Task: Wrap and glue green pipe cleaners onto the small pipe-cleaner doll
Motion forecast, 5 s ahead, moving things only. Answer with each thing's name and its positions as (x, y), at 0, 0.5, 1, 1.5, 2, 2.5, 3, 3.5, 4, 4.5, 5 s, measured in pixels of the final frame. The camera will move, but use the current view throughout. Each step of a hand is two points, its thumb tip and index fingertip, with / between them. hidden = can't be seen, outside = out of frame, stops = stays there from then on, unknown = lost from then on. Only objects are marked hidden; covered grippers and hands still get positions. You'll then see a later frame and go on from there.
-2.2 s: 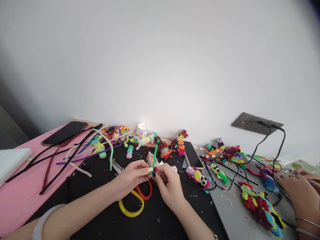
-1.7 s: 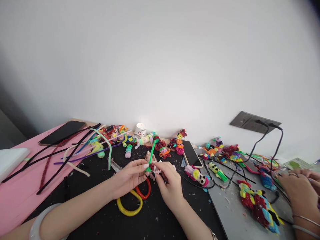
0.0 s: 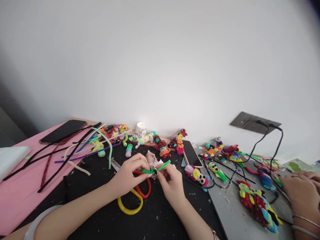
small doll with green pipe cleaner: (150, 172) (150, 173) (149, 171) (143, 158) (141, 158) (142, 158) (142, 159) (143, 160) (143, 161) stops
pale pink hot glue gun: (154, 162) (154, 162) (154, 162) (154, 165) (158, 162) (167, 161) stops
left hand: (150, 172)/(150, 174) (150, 174)/(150, 175) (149, 172)/(150, 173) (142, 160)/(140, 162) (140, 159)/(139, 161) (140, 159)/(139, 162) (141, 160)/(140, 164) (141, 161)/(140, 164) (141, 162)/(140, 165) stops
right hand: (159, 171)/(156, 171) (159, 170)/(157, 174) (158, 172)/(156, 174) (165, 174)/(160, 159) (164, 171)/(161, 158) (164, 167)/(163, 160) (161, 169)/(160, 161) (161, 169)/(161, 161) (162, 168)/(160, 160) stops

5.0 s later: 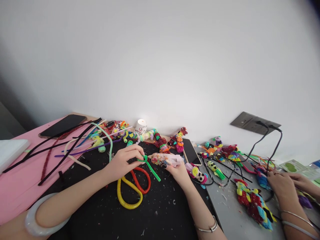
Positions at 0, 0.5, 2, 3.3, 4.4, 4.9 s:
small doll with green pipe cleaner: (145, 159) (145, 159) (151, 165) (153, 165) (155, 173) (155, 177)
pale pink hot glue gun: (166, 159) (167, 157) (155, 158) stops
left hand: (143, 159)/(142, 163) (142, 160)/(141, 162) (148, 163)/(149, 161) (150, 166)/(149, 167) (151, 175)/(152, 178) (152, 176)/(153, 178)
right hand: (161, 163)/(159, 156) (164, 162)/(163, 156) (158, 170)/(158, 178) (159, 170)/(159, 178) (162, 165)/(163, 181) (160, 166)/(164, 177)

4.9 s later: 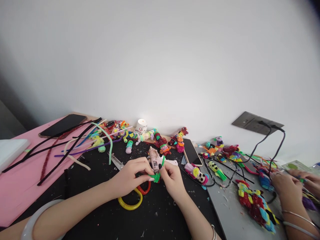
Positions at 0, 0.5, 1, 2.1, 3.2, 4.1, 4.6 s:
small doll with green pipe cleaner: (155, 177) (156, 178) (153, 174) (151, 165) (150, 166) (147, 162) (146, 162)
left hand: (152, 177)/(153, 178) (153, 179)/(152, 178) (151, 179)/(150, 176) (152, 164)/(148, 163) (151, 169)/(144, 167) (148, 164)/(141, 163) (146, 162)/(142, 165)
right hand: (160, 167)/(164, 177) (159, 166)/(162, 176) (158, 166)/(159, 175) (157, 169)/(154, 164) (158, 171)/(154, 163) (156, 175)/(151, 178) (151, 178)/(151, 169)

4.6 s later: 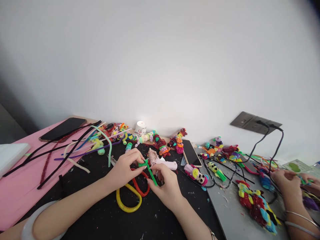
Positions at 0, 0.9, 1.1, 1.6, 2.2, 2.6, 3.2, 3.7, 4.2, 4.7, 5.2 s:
small doll with green pipe cleaner: (145, 163) (146, 164) (146, 164) (149, 168) (149, 167) (146, 164) (141, 158) stops
pale pink hot glue gun: (154, 160) (154, 160) (154, 160) (154, 160) (154, 160) (154, 160) (155, 162) (156, 162) (164, 158) (160, 163) (160, 163)
left hand: (144, 164)/(140, 167) (145, 165)/(150, 162) (146, 166)/(149, 165) (150, 169)/(151, 169) (150, 173)/(151, 169) (147, 167)/(149, 164) (142, 160)/(145, 157) (141, 158)/(142, 154) (140, 157)/(141, 156) stops
right hand: (149, 179)/(150, 171) (155, 172)/(150, 164) (156, 172)/(150, 164) (155, 171)/(152, 164) (154, 170)/(153, 164) (156, 171)/(155, 164) (169, 168)/(163, 156) (166, 170)/(160, 158) (164, 165)/(162, 159) (161, 171)/(158, 165) (161, 170)/(158, 164)

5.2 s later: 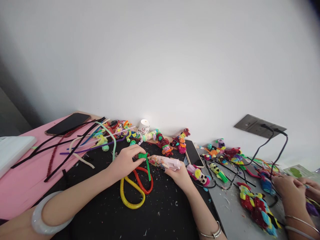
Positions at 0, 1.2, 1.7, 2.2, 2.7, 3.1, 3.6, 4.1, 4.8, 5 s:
small doll with green pipe cleaner: (143, 156) (144, 157) (144, 157) (143, 157) (144, 157) (144, 157) (144, 155) (146, 164) (150, 174) (152, 175)
pale pink hot glue gun: (165, 163) hidden hidden hidden (168, 160) (168, 159) (158, 161) stops
left hand: (144, 157)/(145, 156) (144, 158)/(147, 158) (144, 158)/(146, 158) (143, 157)/(146, 158) (144, 157)/(146, 158) (144, 157)/(146, 158) (146, 157)/(143, 156) (149, 166)/(147, 166) (149, 174)/(149, 177) (149, 176)/(149, 179)

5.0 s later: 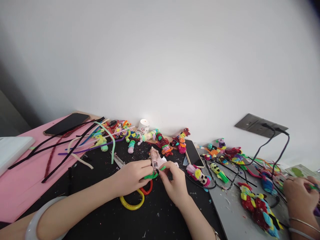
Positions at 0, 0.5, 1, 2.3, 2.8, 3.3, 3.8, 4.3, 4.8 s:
small doll with green pipe cleaner: (151, 175) (155, 176) (155, 177) (159, 179) (158, 180) (157, 175) (151, 163) (154, 164) (153, 164)
left hand: (148, 176)/(148, 180) (150, 178)/(148, 182) (150, 179)/(148, 184) (152, 183)/(160, 187) (152, 186)/(161, 190) (149, 182)/(159, 184) (152, 166)/(150, 161) (153, 162)/(152, 159) (152, 162)/(151, 159)
right hand: (161, 170)/(160, 172) (161, 169)/(162, 173) (160, 169)/(161, 173) (163, 167)/(163, 166) (164, 167)/(164, 172) (162, 169)/(162, 175) (162, 167)/(161, 173) stops

